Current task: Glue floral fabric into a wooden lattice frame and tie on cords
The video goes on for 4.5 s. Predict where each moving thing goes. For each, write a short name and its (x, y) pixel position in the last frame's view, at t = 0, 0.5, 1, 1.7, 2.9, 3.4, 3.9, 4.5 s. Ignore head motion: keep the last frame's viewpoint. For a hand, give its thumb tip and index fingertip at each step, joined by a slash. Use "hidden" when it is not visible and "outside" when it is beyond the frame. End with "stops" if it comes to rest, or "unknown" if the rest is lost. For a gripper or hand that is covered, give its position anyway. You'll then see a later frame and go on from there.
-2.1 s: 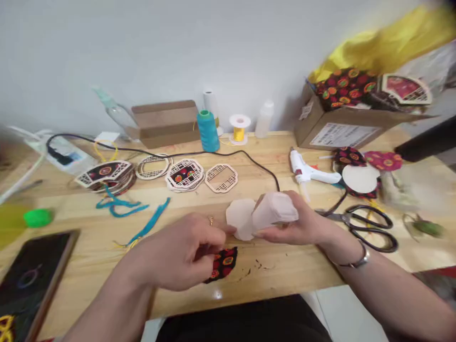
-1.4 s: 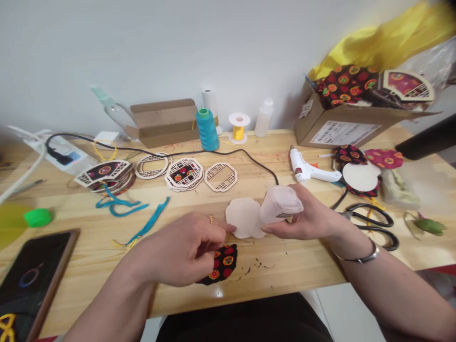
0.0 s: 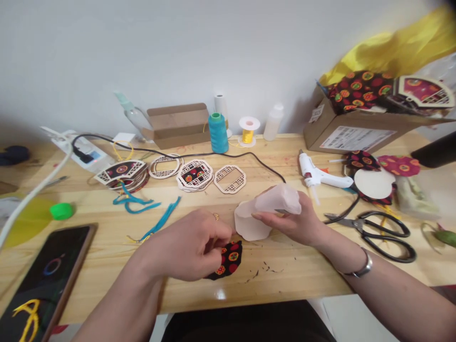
translucent squeeze glue bottle: (276, 199) (274, 198) (274, 202) (276, 212) (280, 194) (291, 197) (281, 206) (286, 206)
left hand: (211, 252)/(212, 261) (211, 252)/(212, 259) (211, 251)/(214, 257) (212, 250)/(210, 253) (212, 249)/(225, 260) (215, 247)/(229, 258) (214, 247)/(227, 257) (215, 247)/(234, 254)
right hand: (255, 216)/(262, 212) (254, 213)/(264, 211) (255, 220)/(261, 216) (260, 236)/(262, 226) (260, 208)/(263, 205) (273, 221)/(273, 210) (267, 232)/(267, 222) (273, 232)/(272, 223)

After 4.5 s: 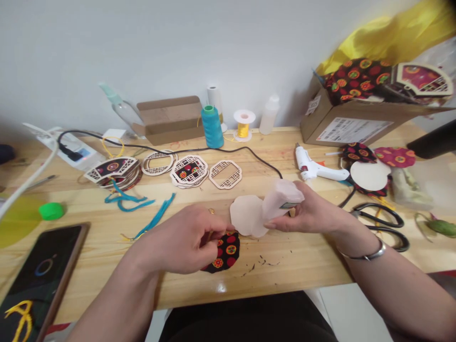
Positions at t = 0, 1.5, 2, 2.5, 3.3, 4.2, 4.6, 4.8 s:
translucent squeeze glue bottle: (281, 199) (304, 163) (298, 142) (285, 132) (269, 119) stops
black floral fabric piece: (225, 252) (226, 225) (227, 209) (221, 202) (220, 201) (217, 211) (224, 217) (231, 222)
left hand: (210, 243)/(229, 250) (211, 230)/(223, 240) (217, 198)/(226, 202) (218, 191)/(224, 200) (218, 192)/(223, 199) (215, 203)/(216, 206) (219, 206)/(219, 205) (225, 208)/(226, 210)
right hand: (268, 227)/(267, 217) (293, 178)/(278, 170) (294, 128)/(293, 111) unknown

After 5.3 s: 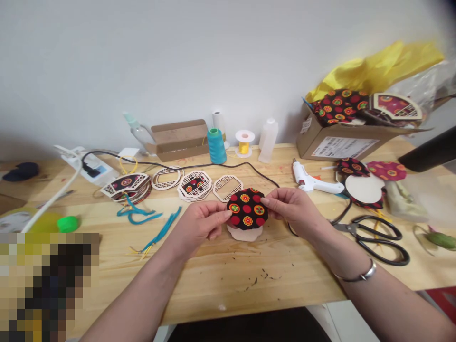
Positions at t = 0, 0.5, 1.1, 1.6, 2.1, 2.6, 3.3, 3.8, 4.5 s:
black floral fabric piece: (247, 209) (245, 208) (246, 202) (262, 188) (250, 232) (242, 214) (266, 199) stops
plain octagonal wooden backing plate: (246, 233) (246, 233) (246, 233) (246, 233) (246, 233) (246, 233) (246, 233) (245, 223) (250, 226)
left hand: (235, 212)/(234, 217) (231, 208)/(229, 215) (230, 206)/(231, 213) (220, 193)/(218, 203) (240, 220)/(244, 218) (234, 210)/(231, 215) (216, 189)/(217, 203) (222, 192)/(218, 213) (226, 196)/(222, 217)
right hand: (260, 199)/(265, 206) (259, 200)/(263, 207) (260, 198)/(264, 205) (277, 185)/(278, 191) (265, 218)/(265, 220) (260, 213)/(260, 213) (286, 192)/(285, 194) (283, 193)/(282, 197) (283, 195)/(284, 198)

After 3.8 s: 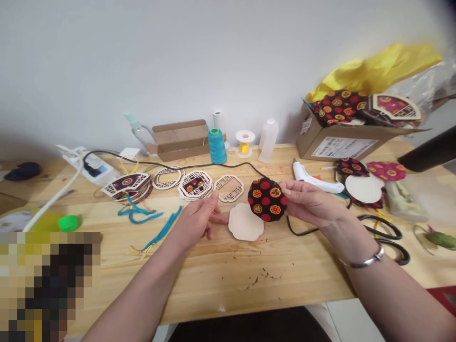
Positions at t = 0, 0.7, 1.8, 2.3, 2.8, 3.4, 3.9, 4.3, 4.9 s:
black floral fabric piece: (268, 199) (269, 201) (251, 220) (251, 219) (251, 222) stops
plain octagonal wooden backing plate: (246, 222) (251, 225) hidden (254, 241) hidden hidden hidden hidden hidden
left hand: (222, 192)/(219, 212) (227, 196)/(222, 216) (243, 215)/(240, 223) (242, 214)/(236, 220) (240, 219)/(236, 226) (240, 220)/(235, 228) stops
right hand: (283, 192)/(283, 196) (284, 194)/(285, 197) (263, 210)/(271, 219) (260, 214)/(271, 216) (262, 218)/(273, 221) stops

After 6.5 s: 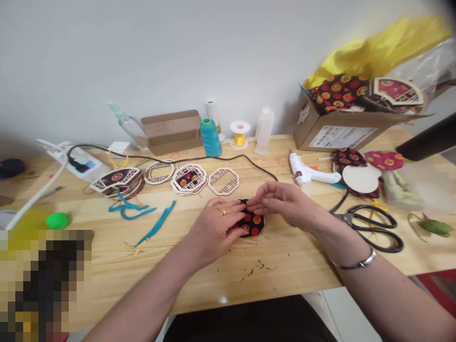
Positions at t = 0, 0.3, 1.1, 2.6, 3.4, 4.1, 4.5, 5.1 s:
left hand: (245, 227)/(250, 218) (245, 228)/(250, 219) (246, 229)/(250, 221) (238, 216)/(243, 216) (244, 217)/(247, 215) stops
right hand: (259, 202)/(259, 198) (260, 200)/(260, 196) (264, 203)/(264, 202) (257, 206)/(250, 198) (257, 199)/(253, 190) (267, 202)/(259, 195) (272, 210)/(259, 205) (271, 218)/(256, 217)

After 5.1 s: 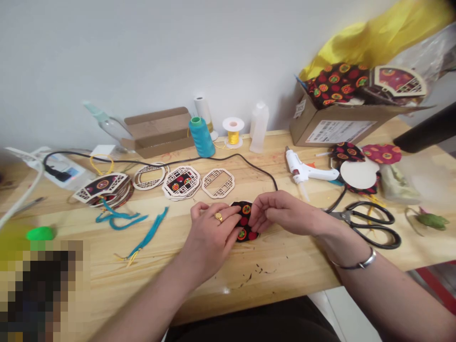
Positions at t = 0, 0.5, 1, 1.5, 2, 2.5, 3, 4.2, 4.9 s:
left hand: (238, 224)/(244, 220) (239, 225)/(243, 221) (224, 226)/(236, 223) (234, 231)/(236, 234) (227, 216)/(225, 217) (223, 212)/(227, 208) (219, 210)/(225, 210) (231, 220)/(240, 219) (235, 232)/(243, 231)

